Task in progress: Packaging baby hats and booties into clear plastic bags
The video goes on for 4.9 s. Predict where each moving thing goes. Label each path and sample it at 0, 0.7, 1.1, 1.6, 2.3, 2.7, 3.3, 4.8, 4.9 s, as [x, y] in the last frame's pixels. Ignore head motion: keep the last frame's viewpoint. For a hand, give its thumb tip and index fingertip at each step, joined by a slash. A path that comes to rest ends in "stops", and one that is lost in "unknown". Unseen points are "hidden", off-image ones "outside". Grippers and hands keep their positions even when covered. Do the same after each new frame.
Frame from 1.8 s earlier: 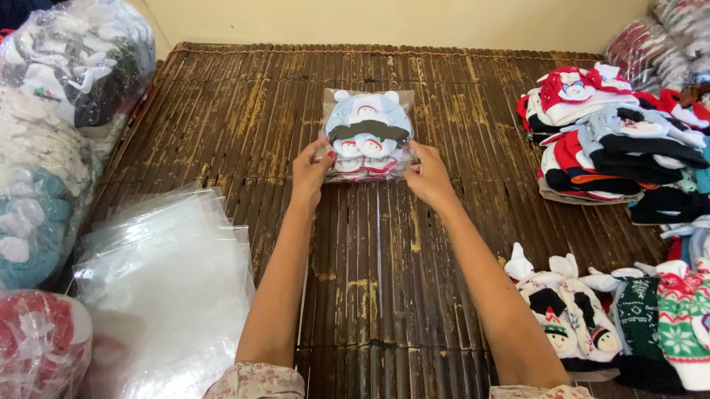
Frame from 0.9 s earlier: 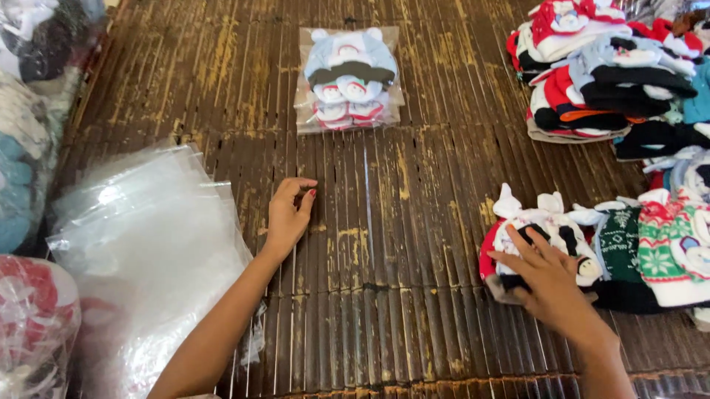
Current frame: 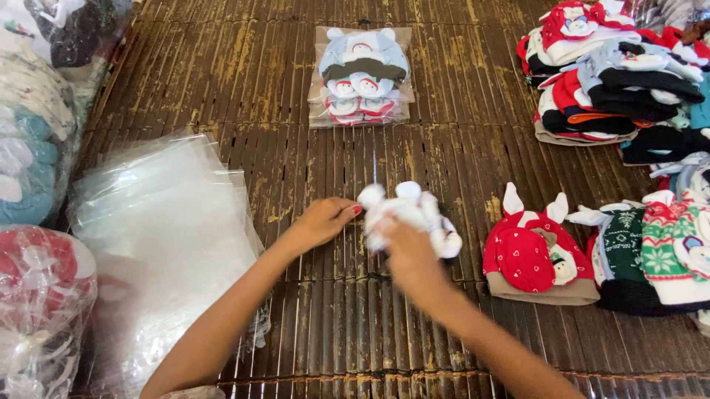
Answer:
white baby hat with ears and black brim: [408, 222] [394, 233] [389, 231] [395, 232] [387, 229] [387, 231] [396, 231] [396, 217] [397, 217]
white snowman bootie with black cuff: hidden [388, 246] [381, 244] [382, 244] [379, 245] [378, 246] [390, 284] [382, 281] [382, 281]
white snowman bootie with black cuff: hidden [421, 241] [415, 230] [453, 226] [461, 222] stops
left hand: [352, 209]/[355, 206] [368, 224]/[365, 218] [359, 219]/[361, 213] [366, 223]/[361, 205] [332, 231]/[323, 199] [353, 248]/[350, 219] [372, 220]/[353, 199] [370, 206]/[379, 190] [373, 209]/[379, 189]
right hand: [399, 250]/[379, 225] [418, 217]/[426, 220] [427, 215]/[417, 205] [469, 217]/[465, 192] [397, 278]/[395, 233] [394, 253]/[399, 236] [406, 279]/[402, 264] [415, 264]/[404, 239] [421, 256]/[406, 238]

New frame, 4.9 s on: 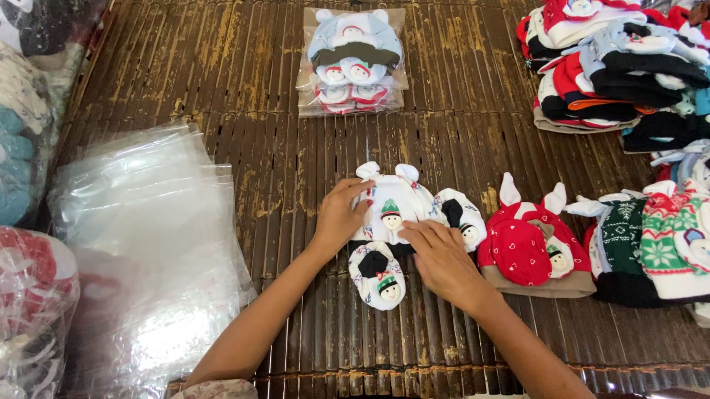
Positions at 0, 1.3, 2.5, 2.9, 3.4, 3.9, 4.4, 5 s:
white snowman bootie with black cuff: [377, 276] [377, 276] [377, 276] [377, 276] [370, 274] [429, 237] [388, 238] [376, 255]
left hand: [368, 204]/[375, 184] [408, 195]/[398, 176] [396, 186]/[392, 178] [393, 180]/[394, 144] [362, 243]/[370, 234] [364, 229]/[363, 224] [372, 226]/[374, 223] [364, 247]/[366, 235]
right hand: [417, 251]/[402, 233] [398, 254]/[378, 230] [392, 253]/[382, 233] [400, 249]/[378, 228] [391, 305]/[375, 275] [438, 236]/[439, 223] [393, 237]/[385, 226] [407, 264]/[391, 251]

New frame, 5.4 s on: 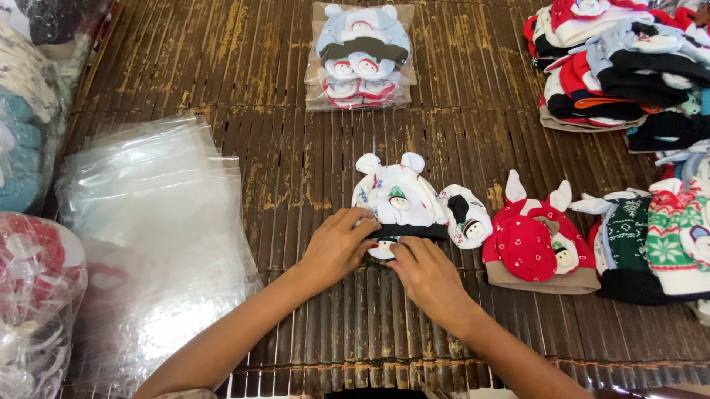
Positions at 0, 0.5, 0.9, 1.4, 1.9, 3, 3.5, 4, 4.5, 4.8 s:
left hand: [370, 244]/[375, 229] [370, 237]/[376, 228] [370, 240]/[376, 230] [368, 246]/[372, 229] [369, 243]/[373, 229] [355, 239]/[370, 241] [352, 239]/[369, 242] [348, 239]/[365, 240] [401, 239]/[410, 239] [401, 233]/[407, 231]
right hand: [393, 259]/[391, 247] [389, 249]/[389, 246] [389, 258]/[386, 255] [393, 246]/[396, 243] [390, 250]/[390, 247] [388, 235]/[390, 239] [419, 222]/[412, 222] [439, 234]/[431, 234] [477, 229]/[469, 221] [475, 240]/[464, 214]

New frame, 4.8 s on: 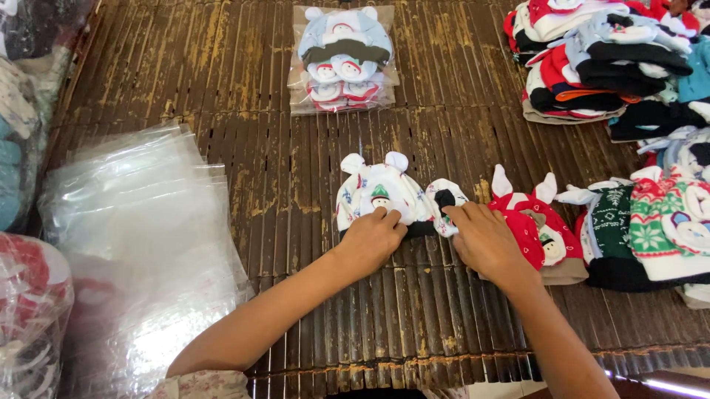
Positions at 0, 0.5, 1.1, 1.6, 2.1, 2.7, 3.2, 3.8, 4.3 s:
white snowman bootie with black cuff: [446, 206] [428, 213] [417, 231] [410, 242] [410, 242] [405, 248] stops
left hand: [389, 234]/[394, 231] [386, 221]/[393, 217] [404, 219]/[402, 221] [397, 230]/[398, 228] [391, 243]/[396, 226] [393, 249]/[395, 229] [390, 248]/[393, 232] [379, 235]/[382, 230] [354, 250]/[354, 236]
right hand: [461, 238]/[450, 212] [441, 228]/[433, 209] [403, 241]/[400, 233] [444, 236]/[429, 229] [424, 226]/[415, 214] [414, 244]/[415, 237] [416, 240]/[416, 236] [426, 223]/[423, 224] [382, 244]/[386, 239]

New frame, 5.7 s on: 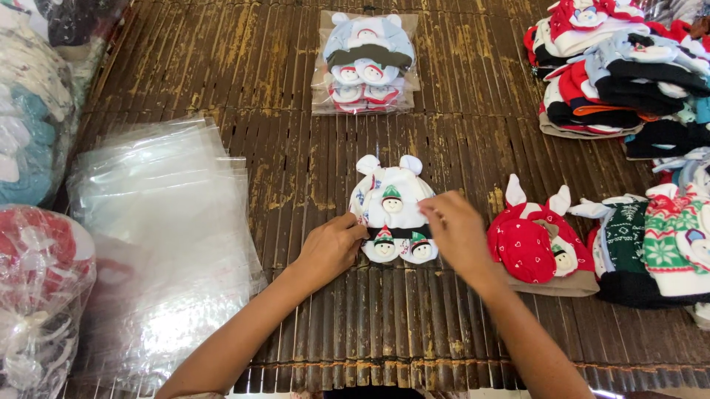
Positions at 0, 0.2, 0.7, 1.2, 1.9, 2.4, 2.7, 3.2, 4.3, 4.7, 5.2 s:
left hand: [354, 238]/[362, 239] [354, 238]/[362, 240] [376, 236]/[369, 235] [377, 241]/[373, 237] [378, 228]/[382, 224] [395, 222]/[398, 210] [419, 228]/[416, 200] [416, 228]/[414, 203] [353, 236]/[361, 211] [195, 279]/[180, 269] [180, 264]/[185, 262]
right hand: [425, 210]/[419, 207] [438, 222]/[435, 219] [431, 235]/[428, 231] [423, 241]/[427, 235] [419, 224]/[412, 224] [426, 183]/[421, 183] [414, 173]/[415, 165] [406, 152]/[408, 146] [413, 200]/[406, 204] [394, 234]/[383, 214] [394, 234]/[383, 214]

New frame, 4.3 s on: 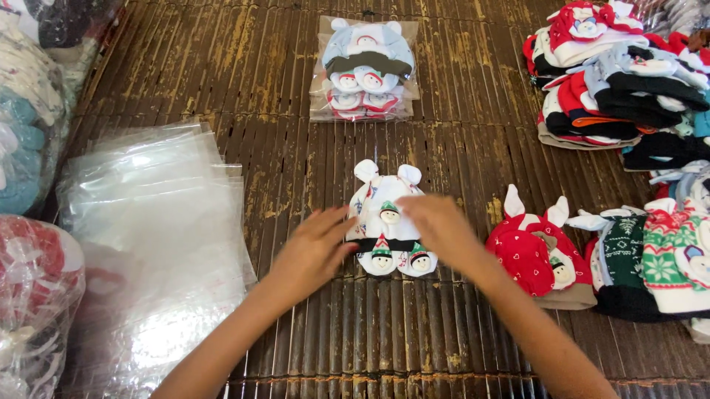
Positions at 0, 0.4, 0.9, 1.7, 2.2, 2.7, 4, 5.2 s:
white baby hat with ears and black brim: [389, 212] [389, 212] [389, 212] [389, 212] [389, 212] [389, 212] [400, 237] [397, 269]
white snowman bootie with black cuff: [379, 260] [379, 260] [379, 260] [379, 260] [379, 260] [379, 260] [389, 294] [393, 321]
white snowman bootie with black cuff: [418, 262] [418, 262] [418, 262] [418, 262] [418, 262] [418, 262] [432, 291] [435, 317]
clear plastic bag: hidden [174, 264] [169, 263] [295, 207] [364, 181] [377, 171] [384, 162] [379, 179]
left hand: [347, 245]/[355, 220] [184, 287]/[168, 277] [168, 272]/[174, 270] [329, 210]/[320, 209] [383, 232]/[387, 208] [375, 194]/[376, 189] [373, 172]/[374, 176] [387, 231]/[392, 236]
right hand: [407, 209]/[400, 213] [388, 243]/[378, 222] [388, 242]/[377, 222] [377, 266]/[368, 218] [418, 195]/[418, 207] [426, 205]/[434, 201] [401, 242]/[408, 217] [421, 246]/[412, 252]

